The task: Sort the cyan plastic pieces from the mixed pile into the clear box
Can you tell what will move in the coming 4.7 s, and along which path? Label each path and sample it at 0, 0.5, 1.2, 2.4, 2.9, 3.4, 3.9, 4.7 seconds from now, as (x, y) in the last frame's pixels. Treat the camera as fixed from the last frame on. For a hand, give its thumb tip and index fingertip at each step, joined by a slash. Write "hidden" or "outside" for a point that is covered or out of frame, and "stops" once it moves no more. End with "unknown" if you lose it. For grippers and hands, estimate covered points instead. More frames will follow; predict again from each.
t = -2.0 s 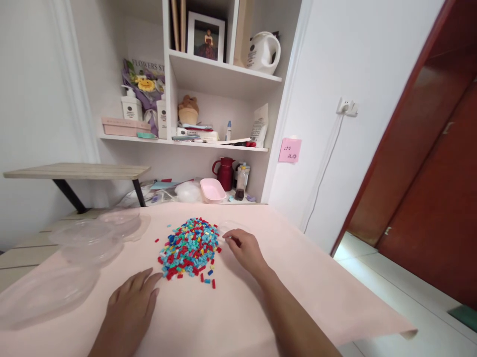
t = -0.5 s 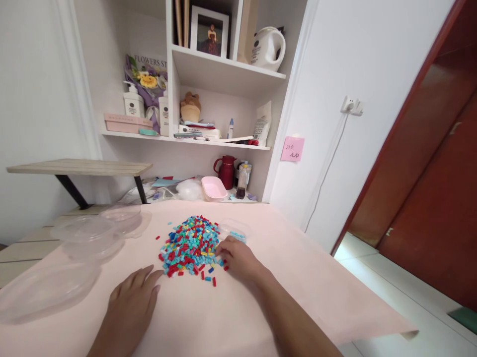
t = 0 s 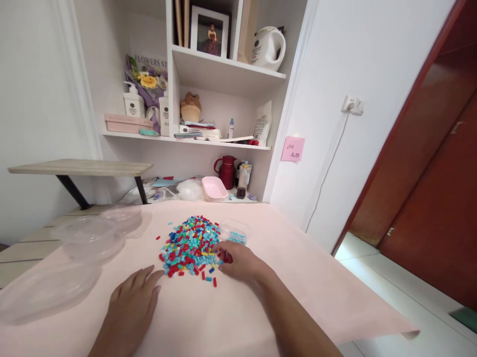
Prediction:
small cyan plastic piece: hidden hidden (222, 260) (236, 229) hidden hidden hidden hidden
right hand: (223, 269)/(213, 254) (230, 256)/(215, 251) (225, 263)/(219, 258) (237, 229)/(234, 231) (227, 250)/(219, 249) (223, 264)/(215, 262) (222, 260)/(221, 264) (224, 263)/(219, 261)

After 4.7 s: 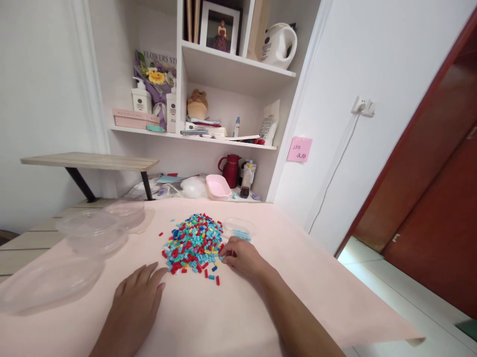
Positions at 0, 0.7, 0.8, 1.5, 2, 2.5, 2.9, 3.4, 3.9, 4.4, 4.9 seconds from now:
small cyan plastic piece: (221, 258) (222, 258) (222, 258) (231, 230) hidden hidden hidden hidden hidden hidden hidden
right hand: (225, 261)/(220, 259) (225, 261)/(221, 259) (225, 261)/(220, 259) (236, 235)/(229, 232) (227, 257)/(210, 259) (228, 254)/(219, 252) (229, 254)/(221, 254) (230, 255)/(222, 255) (228, 259)/(222, 258) stops

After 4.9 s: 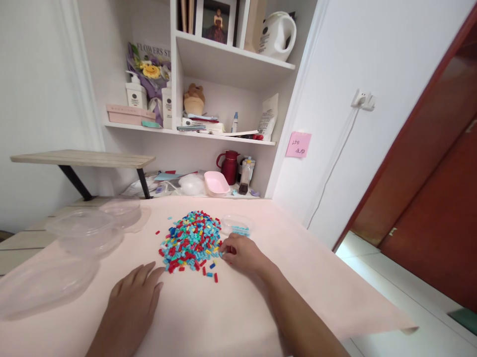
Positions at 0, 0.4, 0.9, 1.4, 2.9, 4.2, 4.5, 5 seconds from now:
small cyan plastic piece: (221, 254) (236, 228) hidden hidden hidden hidden hidden hidden
small cyan plastic piece: hidden hidden hidden hidden (218, 246) (223, 234) hidden hidden
right hand: (227, 257)/(221, 255) (236, 232)/(232, 229) (234, 230)/(229, 230) (223, 255)/(218, 252) (223, 246)/(219, 248) (231, 235)/(225, 234) (246, 219)/(241, 220) (225, 254)/(213, 255)

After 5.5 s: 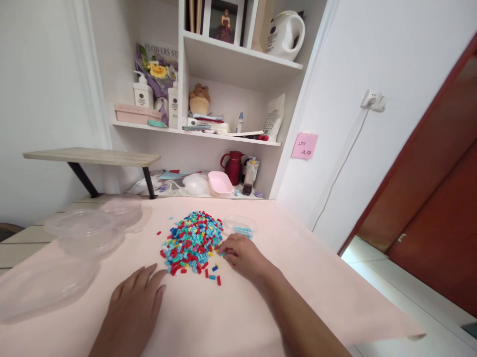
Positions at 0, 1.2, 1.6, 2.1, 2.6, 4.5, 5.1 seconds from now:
right hand: (230, 256)/(218, 254) (243, 228)/(241, 228) (244, 224)/(238, 227) (226, 253)/(218, 251) (223, 257)/(218, 257) (256, 218)/(250, 219) (212, 264)/(198, 263)

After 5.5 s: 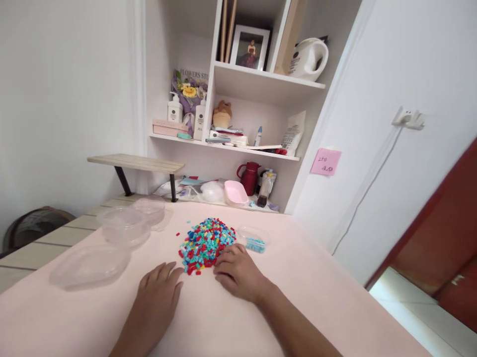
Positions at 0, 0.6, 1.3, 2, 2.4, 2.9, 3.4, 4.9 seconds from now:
right hand: (218, 278)/(214, 279) (235, 266)/(231, 262) (244, 252)/(237, 254) (243, 252)/(237, 259) (245, 263)/(236, 260) (244, 266)/(237, 264) (244, 262)/(237, 258) (269, 231)/(264, 233)

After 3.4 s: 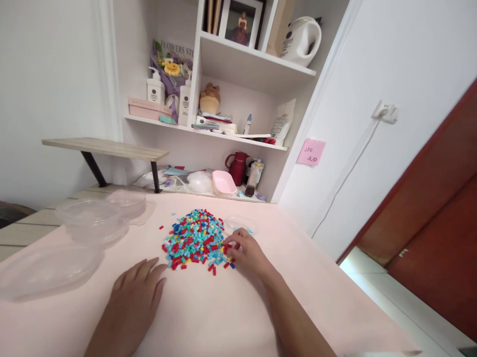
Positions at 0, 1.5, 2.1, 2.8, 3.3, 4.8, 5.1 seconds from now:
right hand: (231, 252)/(224, 248) (255, 220)/(251, 222) (229, 250)/(225, 251) (227, 264)/(221, 262) (228, 254)/(228, 254) (234, 246)/(225, 247) (226, 257)/(219, 256)

